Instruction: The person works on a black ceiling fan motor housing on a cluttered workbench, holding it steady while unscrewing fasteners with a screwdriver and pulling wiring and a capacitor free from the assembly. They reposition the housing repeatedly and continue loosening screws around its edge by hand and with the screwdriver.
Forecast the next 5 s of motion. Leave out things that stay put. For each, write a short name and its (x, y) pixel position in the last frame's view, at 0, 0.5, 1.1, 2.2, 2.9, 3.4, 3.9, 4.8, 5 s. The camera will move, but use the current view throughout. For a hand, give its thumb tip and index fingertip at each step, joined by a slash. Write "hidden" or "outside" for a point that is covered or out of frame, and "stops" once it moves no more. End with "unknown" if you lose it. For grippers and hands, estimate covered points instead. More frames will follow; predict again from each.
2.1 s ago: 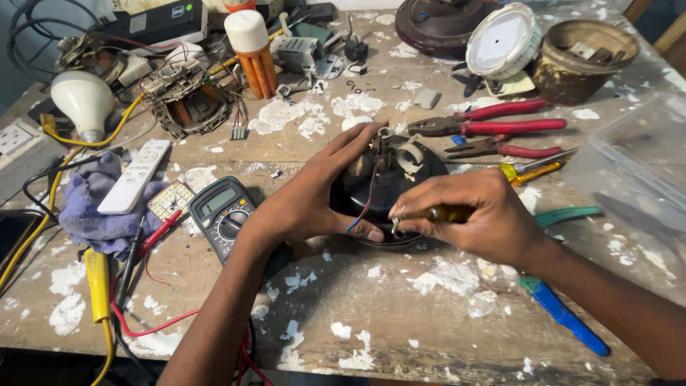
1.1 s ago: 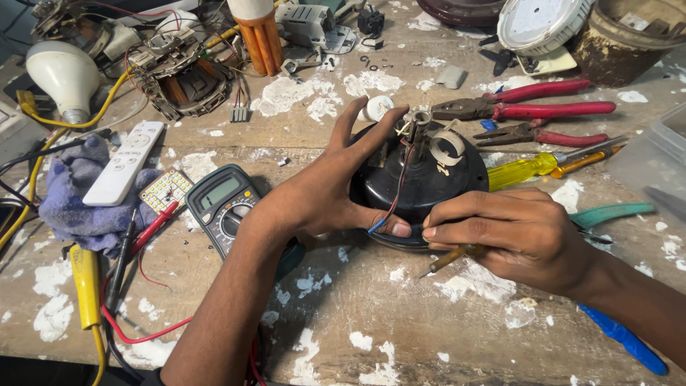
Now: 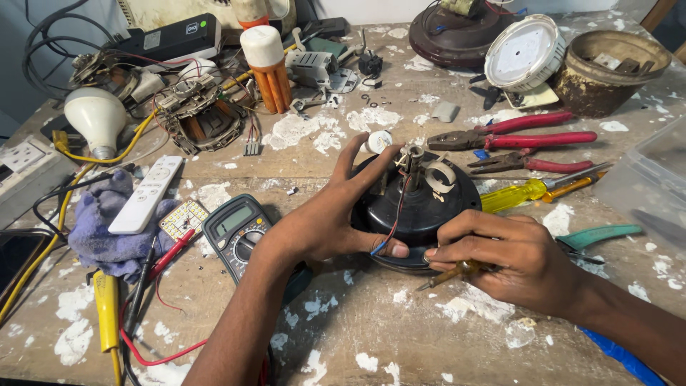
yellow-handled tester screwdriver: (454, 272) (452, 280) (449, 272) (453, 268) (465, 258) (499, 191) (554, 212) (492, 219) (492, 218)
left hand: (400, 263)/(394, 145) (398, 261)/(392, 146) (398, 263)/(392, 148) (399, 263)/(395, 144) (399, 265)/(393, 148) (400, 265)/(392, 150) (395, 287)/(389, 149) stops
right hand: (450, 269)/(441, 256) (440, 276)/(436, 257) (451, 273)/(427, 245) (452, 273)/(427, 255) (449, 270)/(431, 243) (495, 209)/(491, 173) (539, 231)/(520, 215) (470, 242)/(465, 230) (465, 243)/(463, 227)

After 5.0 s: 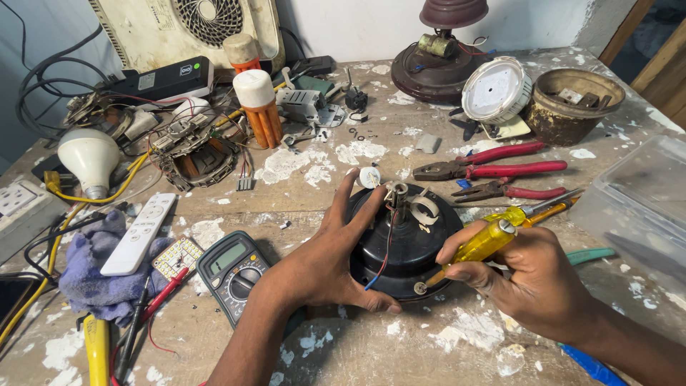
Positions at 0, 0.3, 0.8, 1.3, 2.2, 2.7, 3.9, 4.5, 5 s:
yellow-handled tester screwdriver: (476, 249) (473, 251) (467, 253) (460, 281) (479, 270) (480, 281) (455, 282) (441, 285) (439, 291)
left hand: (388, 319)/(376, 185) (388, 320)/(378, 185) (387, 318)/(376, 185) (392, 323)/(377, 186) (398, 325)/(377, 188) (395, 323)/(376, 191) (396, 321)/(389, 281) (402, 313)/(389, 281) (401, 313)/(391, 278)
right hand: (453, 274)/(450, 257) (448, 277)/(449, 260) (429, 275)/(450, 262) (425, 296)/(439, 274) (436, 289)/(448, 272) (439, 298)/(451, 281) (447, 297)/(421, 271) (464, 294)/(420, 275) (472, 295)/(423, 285)

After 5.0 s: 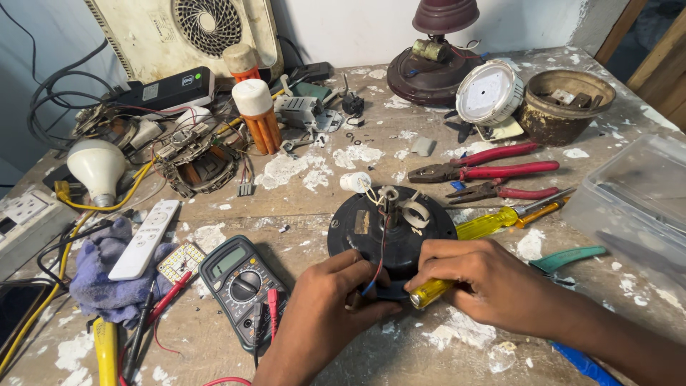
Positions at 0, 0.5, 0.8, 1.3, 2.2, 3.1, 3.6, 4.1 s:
black ceiling fan motor housing: (390, 241) (391, 244) (389, 244) (392, 245) (390, 246) (392, 261) (395, 264) (385, 267)
yellow-handled tester screwdriver: (432, 291) (434, 291) (455, 232) (472, 231) (451, 237) (425, 276) (414, 269) (423, 266)
small metal screw with washer: hidden hidden (424, 286) (424, 286) (421, 290) (410, 311) (413, 311) hidden
left hand: (393, 313)/(384, 279) (398, 327)/(382, 303) (404, 319)/(391, 300) (399, 317)/(385, 295) (396, 323)/(385, 300) (387, 325)/(371, 269) (410, 274)/(407, 253) (420, 304)/(416, 265)
right hand: (464, 294)/(416, 285) (455, 302)/(437, 278) (434, 262)/(447, 255) (461, 251)/(451, 230) (440, 256)/(430, 240) (405, 289)/(452, 240) (419, 293)/(397, 242) (420, 299)/(437, 249)

